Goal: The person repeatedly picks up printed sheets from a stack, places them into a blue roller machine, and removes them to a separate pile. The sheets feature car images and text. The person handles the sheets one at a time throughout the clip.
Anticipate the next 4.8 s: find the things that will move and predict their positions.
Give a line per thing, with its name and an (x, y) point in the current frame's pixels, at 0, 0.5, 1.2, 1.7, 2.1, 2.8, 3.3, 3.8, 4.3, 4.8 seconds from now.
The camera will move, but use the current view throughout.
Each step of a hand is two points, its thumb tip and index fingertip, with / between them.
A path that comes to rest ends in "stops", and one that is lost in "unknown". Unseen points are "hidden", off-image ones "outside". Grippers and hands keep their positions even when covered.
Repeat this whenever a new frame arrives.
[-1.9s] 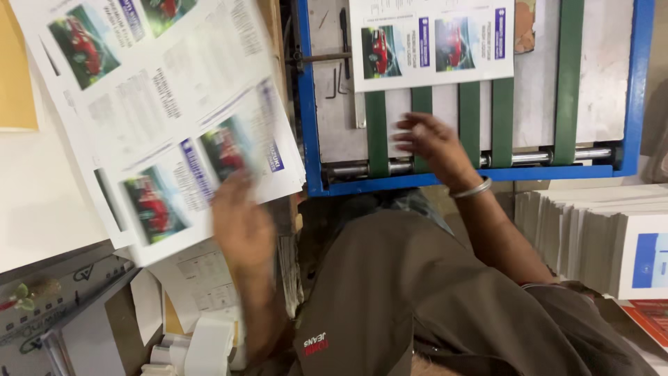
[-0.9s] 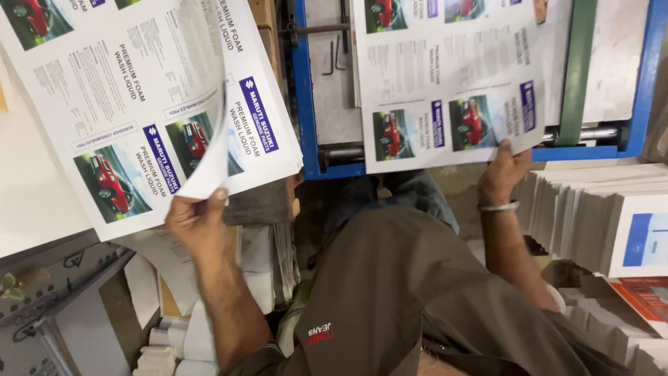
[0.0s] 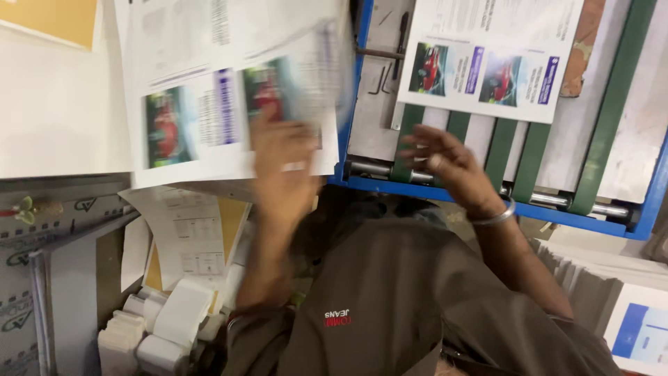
printed car label sheet: (230, 52) (427, 86) (485, 126) (490, 110) (490, 110) hidden hidden hidden hidden hidden
printed car label sheet: hidden (214, 67) (201, 74) (188, 117) (329, 140) (499, 108) (478, 101) (485, 110) hidden hidden
printed car label sheet: hidden hidden hidden (293, 117) (293, 117) (293, 117) (213, 108) (282, 140) (472, 99) (475, 130)
printed car label sheet: hidden hidden hidden hidden hidden hidden hidden (146, 159) (146, 159) (203, 115)
left hand: (312, 153)/(308, 153) (287, 191)/(286, 171) (253, 162)/(233, 173) (223, 133)/(205, 142) (411, 223)/(418, 222) (403, 335)/(393, 310) (286, 180)/(284, 168) (355, 179)/(362, 162) (306, 154)/(303, 137) (244, 136)/(232, 137)
right hand: (434, 154)/(421, 133) (518, 151)/(525, 136) (523, 201)/(530, 189) (507, 169)/(500, 162) (427, 176)/(424, 157) (559, 182)/(567, 168) (533, 173)/(538, 163) (456, 180)/(443, 161) (535, 160)/(541, 147) (521, 220)/(526, 208)

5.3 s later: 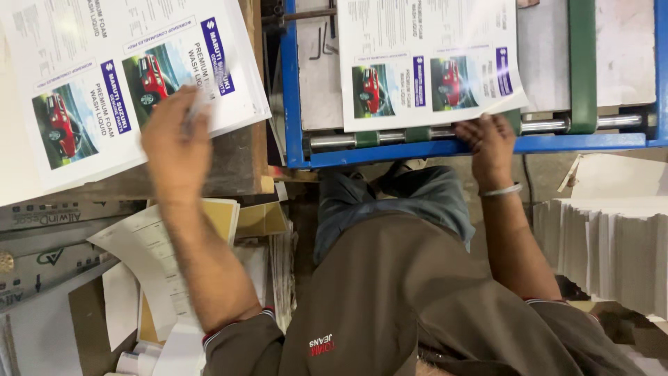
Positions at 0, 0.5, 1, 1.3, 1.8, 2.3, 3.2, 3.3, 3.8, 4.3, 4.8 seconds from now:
printed car label sheet: (430, 37) (465, 14) hidden hidden hidden hidden hidden hidden hidden hidden hidden
printed car label sheet: (125, 47) (289, 49) (441, 42) (443, 79) (435, 42) (434, 21) hidden hidden hidden hidden hidden
printed car label sheet: hidden (82, 72) (112, 77) (110, 63) (122, 51) (219, 57) (444, 62) (439, 75) (418, 30) (408, 18) hidden
printed car label sheet: hidden hidden hidden hidden hidden (60, 78) (117, 63) (111, 64) (103, 78) (176, 102) (407, 34)
left hand: (199, 101)/(187, 89) (377, 166)/(371, 126) (220, 95)/(212, 95) (168, 96)/(160, 99) (247, 93)/(227, 89) (330, 131)/(330, 107) (218, 102)/(207, 106) (178, 102)/(166, 112) (201, 114)/(187, 111) (281, 94)/(283, 80) (243, 117)/(229, 100)
right hand: (485, 112)/(480, 106) (398, 106)/(393, 86) (512, 110)/(523, 94) (507, 166)/(515, 151) (500, 112)/(499, 104) (388, 128)/(373, 107) (518, 140)/(526, 128) (511, 156)/(517, 142) (497, 108)/(491, 108) (402, 116)/(391, 95) (498, 75)/(504, 56)

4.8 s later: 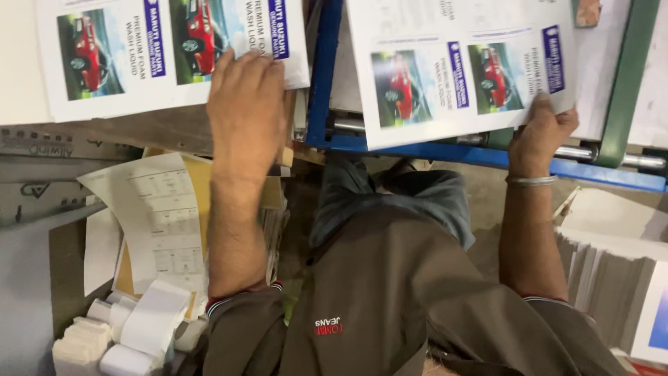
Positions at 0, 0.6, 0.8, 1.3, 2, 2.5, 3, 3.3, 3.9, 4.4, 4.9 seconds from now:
printed car label sheet: (459, 37) (471, 68) (474, 47) (496, 25) hidden hidden hidden hidden hidden hidden hidden
printed car label sheet: (167, 37) (181, 8) (179, 3) (290, 15) (492, 44) (487, 63) (533, 21) (533, 21) hidden hidden hidden
printed car label sheet: hidden hidden hidden (117, 10) (179, 10) (181, 8) (203, 18) (351, 45) (496, 52) (472, 75) (478, 33)
printed car label sheet: hidden hidden hidden hidden hidden hidden hidden (155, 35) (182, 33) (214, 13) (213, 53)
left hand: (289, 83)/(280, 61) (270, 91)/(260, 74) (269, 93)/(251, 66) (350, 100)/(361, 74) (260, 73)/(253, 75) (269, 78)/(258, 75) (216, 47)/(217, 44) (406, 146)/(411, 110) (262, 76)/(255, 79) (289, 85)/(281, 72) (299, 83)/(302, 73)
right hand: (540, 96)/(550, 79) (526, 159)/(536, 146) (532, 130)/(536, 121) (441, 122)/(434, 90) (545, 128)/(555, 112) (520, 168)/(531, 154) (486, 119)/(478, 110) (440, 103)/(440, 80) (537, 140)/(548, 128) (508, 169)/(516, 160) (466, 135)/(457, 121)

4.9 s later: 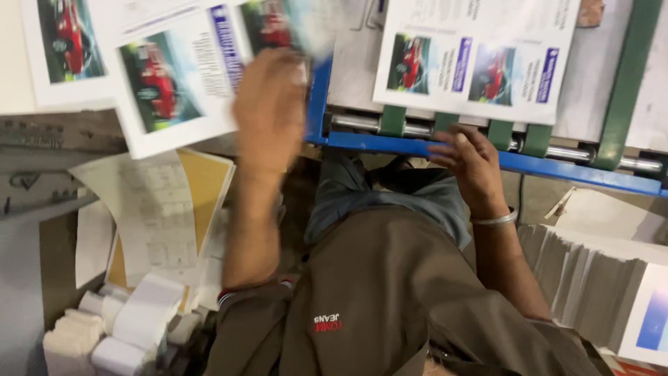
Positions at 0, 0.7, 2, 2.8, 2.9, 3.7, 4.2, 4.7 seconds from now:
printed car label sheet: (209, 47) (474, 41) (482, 39) hidden hidden hidden hidden hidden
printed car label sheet: (63, 42) (63, 42) outside (491, 59) (496, 63) (481, 52) (479, 5) hidden
printed car label sheet: hidden hidden (272, 16) outside outside (170, 9) (232, 41) (460, 33)
left hand: (296, 80)/(300, 69) (290, 65)/(285, 45) (230, 26)/(228, 8) (274, 55)/(270, 49) (270, 48)/(258, 54) (275, 48)/(264, 41) (341, 73)/(343, 37) (289, 87)/(283, 54)
right hand: (465, 134)/(457, 120) (548, 118)/(557, 100) (491, 126)/(482, 115) (554, 121)/(561, 108) (554, 138)/(562, 124) (531, 129)/(533, 120) (435, 118)/(424, 86) (533, 104)/(539, 85)

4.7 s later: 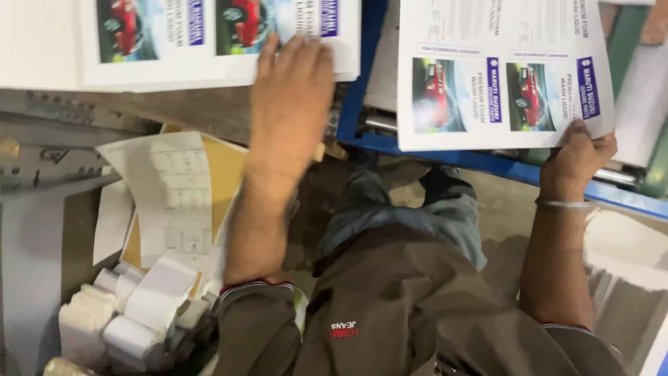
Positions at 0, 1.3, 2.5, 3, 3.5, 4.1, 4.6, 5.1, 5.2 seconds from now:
printed car label sheet: (503, 42) (524, 32) hidden hidden hidden hidden hidden hidden hidden
printed car label sheet: (214, 29) (165, 33) (514, 89) (520, 51) (509, 9) hidden hidden hidden hidden
printed car label sheet: hidden (300, 33) outside (201, 23) (198, 53) (502, 15) (546, 56) (535, 1) outside
printed car label sheet: hidden hidden (302, 18) (302, 18) (302, 18) (302, 18) outside (215, 18) (214, 32)
left hand: (331, 86)/(329, 53) (241, 22)/(238, 12) (234, 50)/(223, 49) (286, 60)/(261, 71) (365, 39)/(358, 23) (294, 85)/(291, 59) (291, 86)/(292, 69) (295, 96)/(292, 68) (274, 73)/(271, 55)
right hand: (575, 121)/(583, 101) (510, 128)/(501, 117) (569, 202)/(577, 188) (589, 153)/(607, 151) (488, 126)/(477, 96) (583, 118)/(598, 94) (586, 165)/(597, 152) (583, 100)/(571, 100) (540, 115)/(529, 114)

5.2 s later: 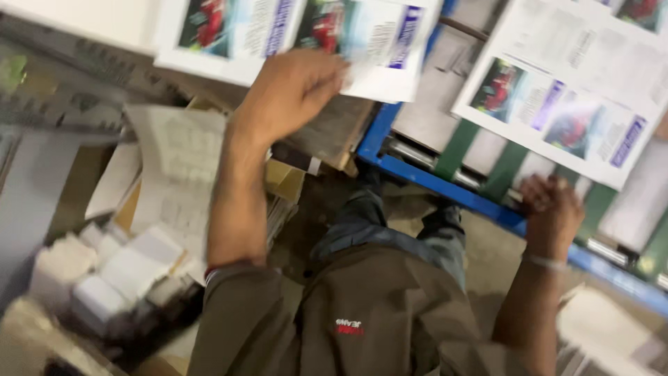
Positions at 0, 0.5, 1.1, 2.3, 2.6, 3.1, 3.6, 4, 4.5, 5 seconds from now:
printed car label sheet: (297, 29) (478, 62) (589, 111) (581, 91) hidden hidden hidden hidden hidden hidden
printed car label sheet: hidden (266, 40) (289, 28) (449, 62) (539, 84) (563, 125) (571, 88) (547, 65) hidden hidden
printed car label sheet: hidden hidden hidden (251, 49) (251, 49) (284, 2) (269, 2) (296, 43) (503, 86) (583, 120)
printed car label sheet: hidden hidden hidden hidden hidden hidden (338, 46) (338, 46) (338, 46) (287, 15)
left hand: (340, 79)/(342, 63) (476, 207)/(497, 164) (362, 76)/(351, 70) (473, 203)/(483, 170) (380, 110)/(387, 92) (339, 71)/(332, 67) (319, 61)/(330, 36) (362, 46)/(368, 22) (405, 133)/(418, 99) (363, 70)/(349, 68)
right hand: (565, 181)/(554, 178) (534, 159)/(549, 128) (608, 214)/(625, 201) (520, 155)/(529, 121) (602, 187)/(609, 172) (585, 235)/(604, 227) (597, 192)/(609, 184) (523, 169)/(511, 154) (567, 170)/(576, 152) (602, 238)/(616, 226)

